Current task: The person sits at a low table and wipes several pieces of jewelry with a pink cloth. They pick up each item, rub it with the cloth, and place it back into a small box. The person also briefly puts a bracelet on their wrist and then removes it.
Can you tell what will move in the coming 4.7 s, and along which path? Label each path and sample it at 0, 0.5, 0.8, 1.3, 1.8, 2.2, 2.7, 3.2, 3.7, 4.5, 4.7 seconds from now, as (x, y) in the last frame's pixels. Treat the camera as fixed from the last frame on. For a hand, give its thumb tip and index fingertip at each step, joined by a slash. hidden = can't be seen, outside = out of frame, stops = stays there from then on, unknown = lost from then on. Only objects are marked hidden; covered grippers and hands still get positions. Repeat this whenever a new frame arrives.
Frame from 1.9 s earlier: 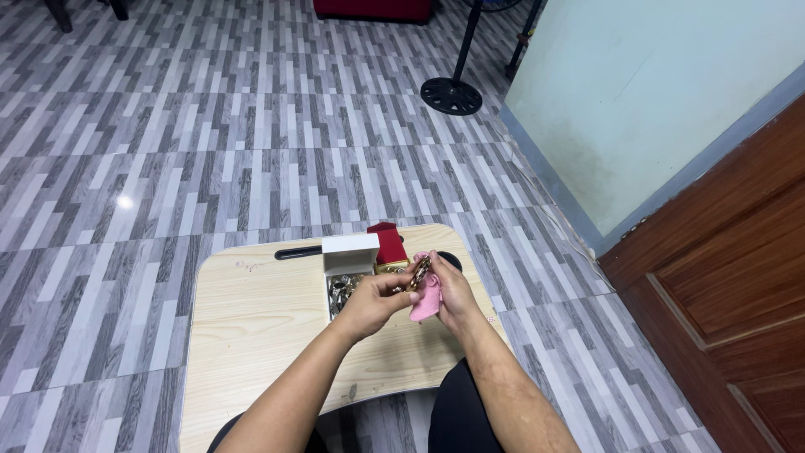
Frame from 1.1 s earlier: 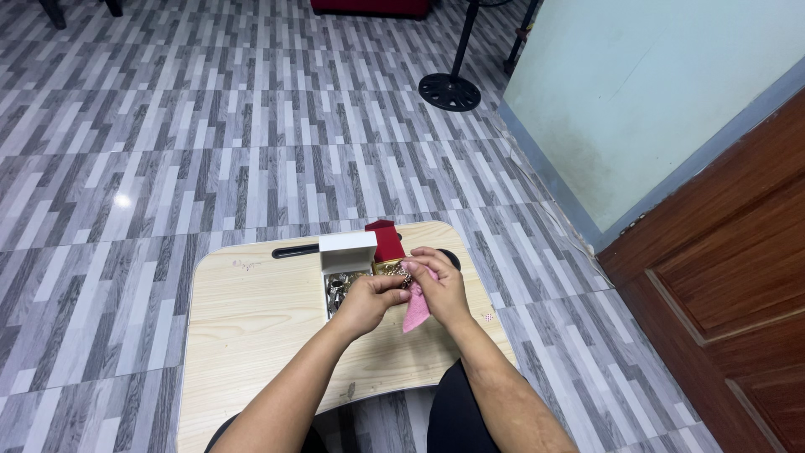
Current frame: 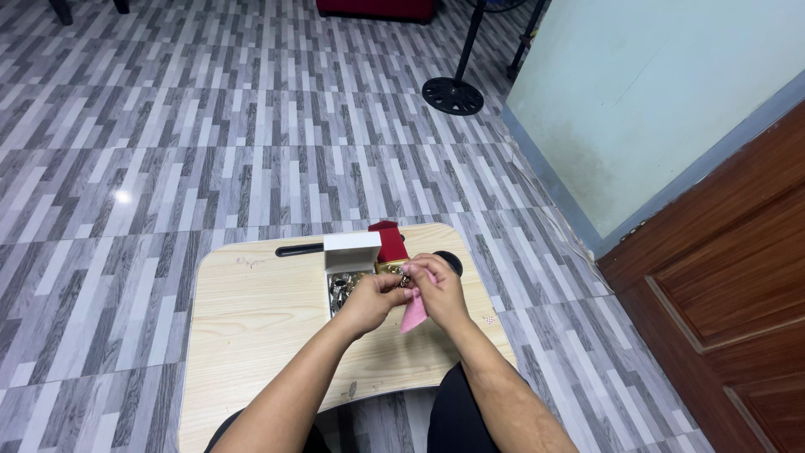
gold and black patterned bangle bracelet: (406, 278) (409, 280) (421, 280) (410, 275) (407, 281) (421, 274) (416, 276) (406, 281) (422, 271) (404, 280) (407, 279)
pink cloth: (415, 308) (419, 310) (432, 303) (424, 310) (419, 312) (435, 297) (425, 308) (418, 313) (435, 298) (416, 315) (419, 314)
right hand: (413, 268)/(406, 268) (414, 265)/(409, 266) (432, 255)/(418, 264) (422, 262)/(415, 261) (410, 269)/(406, 267) (435, 254)/(414, 266) (428, 259)/(420, 261) (408, 273)/(404, 271) (435, 256)/(416, 266) (408, 274)/(402, 272) (412, 269)/(406, 267)

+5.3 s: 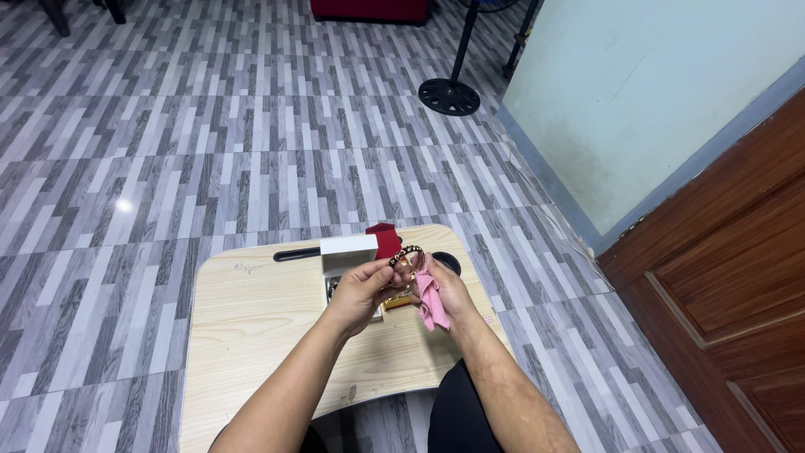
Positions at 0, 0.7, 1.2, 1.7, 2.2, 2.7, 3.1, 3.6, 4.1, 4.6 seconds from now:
gold and black patterned bangle bracelet: (406, 262) (397, 257) (382, 266) (379, 262) (372, 264) (374, 267) (369, 271) (346, 298) (344, 303) (346, 309)
pink cloth: (431, 301) (416, 303) (404, 317) (400, 318) (403, 322) (406, 330) (402, 330) (390, 347) stops
left hand: (388, 270)/(402, 267) (375, 263)/(367, 254) (383, 273)/(381, 232) (380, 274)/(369, 222) (399, 274)/(370, 216) (392, 261)/(416, 260) (402, 262)/(401, 223) (393, 259)/(354, 211) (376, 251)/(364, 214) (368, 265)/(366, 253)
right hand: (431, 255)/(413, 262) (413, 264)/(410, 260) (395, 286)/(392, 273) (393, 288)/(390, 277) (394, 280)/(393, 278) (404, 286)/(391, 275) (391, 296)/(388, 291) (365, 322)/(368, 317) (362, 323)/(365, 316) (359, 325)/(366, 314)

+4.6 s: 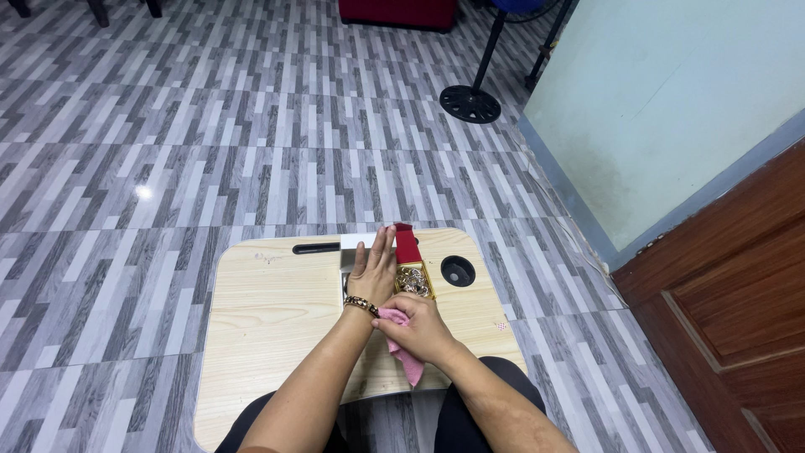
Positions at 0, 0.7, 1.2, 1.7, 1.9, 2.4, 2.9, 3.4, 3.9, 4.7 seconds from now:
gold and black patterned bangle bracelet: (361, 306) (368, 333) (340, 308) (336, 301) (334, 301) (329, 298) (327, 301) (328, 300) (331, 303) (353, 318)
pink cloth: (402, 346) (396, 325) (355, 339) (359, 339) (351, 327) (353, 332) (353, 336) (354, 335) (359, 341) (371, 317)
left hand: (385, 265)/(383, 253) (414, 293)/(418, 271) (400, 298)/(396, 278) (389, 248)/(374, 242) (382, 256)/(357, 237) (375, 238)/(371, 238) (363, 241)/(365, 237) (358, 241)/(364, 239) (365, 239)/(371, 238) (394, 279)/(395, 272)
right hand: (375, 323)/(382, 312) (388, 291)/(396, 281) (359, 326)/(352, 304) (362, 318)/(355, 298) (346, 312)/(341, 295) (347, 316)/(341, 298) (348, 315)/(343, 301) (346, 314)/(343, 296) (349, 323)/(351, 306) (370, 289)/(364, 278)

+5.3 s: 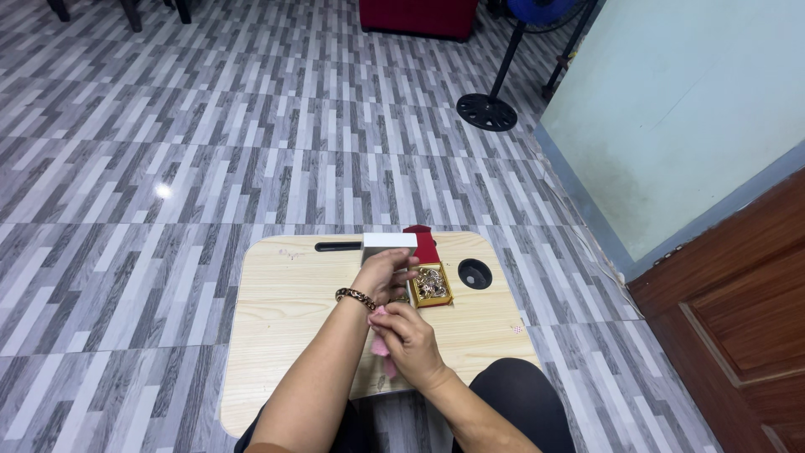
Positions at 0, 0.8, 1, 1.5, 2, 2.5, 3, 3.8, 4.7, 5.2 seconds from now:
gold and black patterned bangle bracelet: (356, 298) (353, 298) (355, 298) (356, 303) (371, 321) (378, 328) (377, 315) (441, 268) (425, 258) (416, 252)
pink cloth: (382, 344) (390, 345) (394, 354) (391, 349) (397, 370) (405, 356) (416, 358) (450, 315) (450, 317) (428, 291)
left hand: (403, 253)/(407, 254) (368, 235)/(382, 236) (371, 235)/(384, 237) (382, 229)/(400, 230) (446, 252)/(475, 276) (473, 278)/(502, 323) (477, 273)/(506, 324) (441, 288)/(432, 284) (425, 249)/(451, 277) (386, 227)/(434, 256)
right hand: (379, 327)/(374, 317) (373, 321)/(376, 301) (375, 317)/(377, 302) (378, 322)/(380, 312) (376, 315)/(379, 298) (394, 299)/(388, 293) (411, 286)/(387, 290) (434, 260)/(431, 255) (436, 261)/(434, 258) (422, 274)/(418, 254)

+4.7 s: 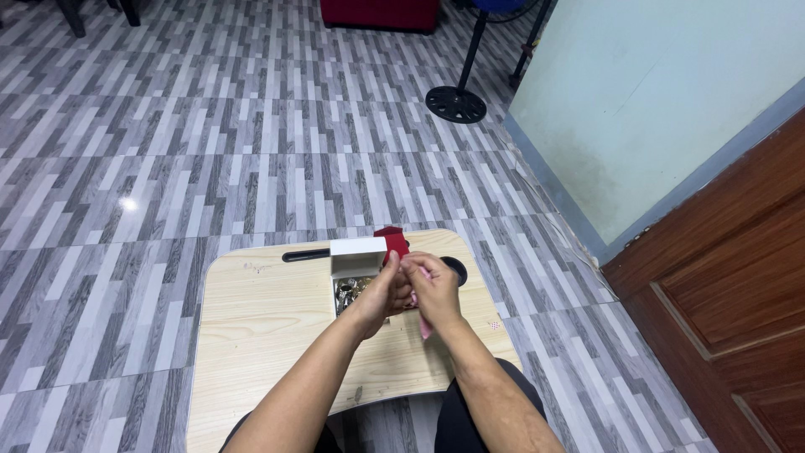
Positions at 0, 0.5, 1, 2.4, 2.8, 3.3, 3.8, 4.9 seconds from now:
gold and black patterned bangle bracelet: (393, 262) (383, 257) (385, 259) (401, 274) (394, 260) (409, 277) (410, 265) (391, 274)
pink cloth: (423, 321) (398, 297) (402, 311) (419, 295) (402, 311) (422, 297) (417, 302) (410, 307)
left hand: (392, 253)/(423, 279) (349, 233)/(403, 258) (367, 241)/(404, 266) (397, 279)/(402, 283) (390, 276)/(395, 262) (399, 287)/(407, 276) (396, 279)/(407, 265) (392, 281)/(400, 276)
right hand: (405, 264)/(403, 261) (390, 279)/(384, 259) (392, 274)/(387, 260) (416, 260)/(410, 257) (392, 277)/(388, 268) (425, 256)/(414, 256) (416, 269)/(404, 275) (398, 274)/(397, 267)

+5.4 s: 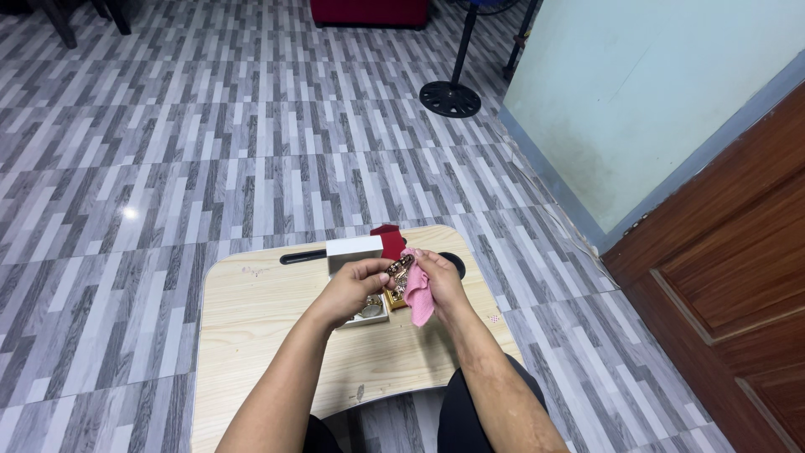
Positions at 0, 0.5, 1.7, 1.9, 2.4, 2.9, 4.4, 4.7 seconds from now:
pink cloth: (419, 291) (414, 287) (407, 309) (416, 301) (421, 292) (406, 306) (416, 293) (407, 306)
left hand: (387, 276)/(399, 269) (393, 280)/(403, 270) (390, 283)/(392, 276) (394, 288)/(397, 278) (399, 290)/(409, 280) (391, 278)/(395, 276) stops
right hand: (419, 251)/(408, 254) (418, 251)/(399, 259) (391, 274)/(388, 267) (406, 259)/(402, 260) (419, 252)/(404, 261) (399, 265)/(394, 264) (422, 249)/(410, 254) (398, 266)/(395, 264)

